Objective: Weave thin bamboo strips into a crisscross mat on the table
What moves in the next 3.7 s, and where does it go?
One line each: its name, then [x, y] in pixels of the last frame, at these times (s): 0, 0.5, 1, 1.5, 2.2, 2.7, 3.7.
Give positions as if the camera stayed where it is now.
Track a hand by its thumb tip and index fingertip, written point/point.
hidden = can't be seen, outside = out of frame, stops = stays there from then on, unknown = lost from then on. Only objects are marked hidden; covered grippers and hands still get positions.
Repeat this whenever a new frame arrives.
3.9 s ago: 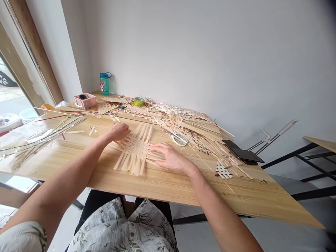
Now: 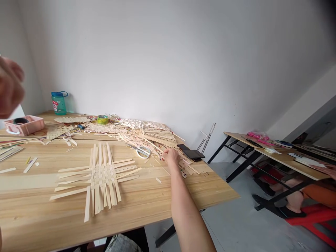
pair of pale bamboo strips: hidden [150, 138] [143, 138] [106, 120] [103, 124] [122, 123] hidden
right hand: [164, 152]/[163, 154] [161, 147]/[158, 147] [153, 144]/[152, 146] [123, 131]/[122, 130] [125, 133]/[125, 136] [133, 130]/[133, 133] unknown

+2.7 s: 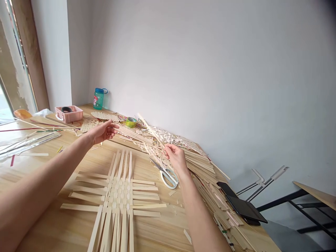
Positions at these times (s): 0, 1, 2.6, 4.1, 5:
pair of pale bamboo strips: [152, 132] hidden [118, 134] [139, 140] [141, 151]
single flat bamboo strip: hidden hidden hidden [130, 132] [133, 140]
left hand: [116, 120]/[118, 130] [115, 149]/[114, 149] [116, 146]/[121, 143] [137, 141]/[134, 145] [137, 143]/[134, 148]

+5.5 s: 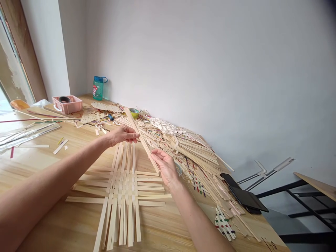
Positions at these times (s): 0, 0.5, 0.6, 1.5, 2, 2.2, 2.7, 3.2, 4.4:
woven bamboo strip mat: [123, 185] [123, 185] [123, 185] [123, 185] [123, 185] [123, 185] [127, 186] [126, 186] [121, 200]
pair of pale bamboo strips: [144, 143] [151, 136] [151, 137] [152, 153] stops
single flat bamboo strip: [138, 133] [132, 134] [127, 130] [124, 140] [117, 154] [119, 155] [123, 156] [122, 152] [118, 161]
left hand: [142, 136]/[137, 141] [134, 126]/[129, 128] [131, 124]/[126, 124] [127, 143]/[124, 142] [115, 158]/[109, 160] [120, 159]/[115, 161] [125, 157]/[119, 159] [125, 155]/[121, 156] [124, 164]/[120, 165]
right hand: [150, 154]/[152, 151] [156, 152]/[156, 149] [157, 154]/[155, 150] [136, 171]/[132, 167] [132, 173]/[134, 168] [133, 173]/[135, 168] [137, 170]/[138, 164] [139, 167]/[143, 156] [137, 175]/[138, 165]

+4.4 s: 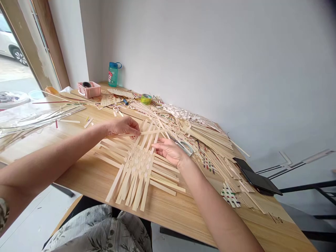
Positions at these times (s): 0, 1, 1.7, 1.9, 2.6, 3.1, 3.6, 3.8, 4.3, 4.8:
woven bamboo strip mat: [139, 162] [140, 168] [143, 165] [143, 165] [144, 166] [142, 170] [140, 170] [141, 169] [140, 170] [140, 173]
single flat bamboo strip: [136, 134] [132, 122] [120, 126] [117, 123] [125, 127] [126, 134] [128, 134] [128, 130] [129, 130] [129, 134]
left hand: [141, 136]/[138, 137] [135, 123]/[130, 126] [120, 125]/[119, 126] [117, 124]/[116, 124] [125, 129]/[127, 128] [128, 135]/[129, 136] [136, 136]/[136, 137] [135, 133]/[136, 132] [136, 132]/[136, 132] [137, 135]/[136, 136]

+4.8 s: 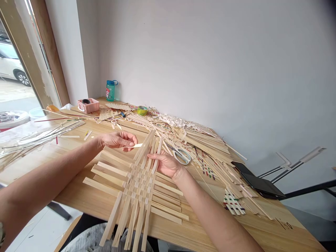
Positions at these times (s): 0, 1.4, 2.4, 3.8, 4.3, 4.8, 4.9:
right hand: [147, 156]/[144, 151] [147, 158]/[144, 151] [145, 159]/[144, 155] [149, 156]/[147, 147] [153, 151]/[148, 143] [149, 152]/[146, 146] [149, 152]/[146, 146]

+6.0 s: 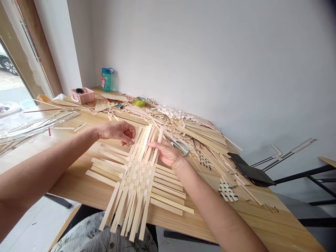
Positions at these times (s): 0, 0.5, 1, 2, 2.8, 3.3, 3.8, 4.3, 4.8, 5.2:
woven bamboo strip mat: [138, 176] [137, 176] [137, 175] [134, 179] [134, 180] [134, 178] [133, 178] [134, 183] stops
left hand: [134, 145]/[131, 141] [135, 145]/[131, 139] [128, 140]/[124, 141] [129, 140]/[127, 141] [129, 141]/[126, 141] [128, 140]/[126, 140] [128, 140]/[126, 140] [127, 142]/[126, 142] [128, 140]/[126, 140] [125, 137]/[123, 138]

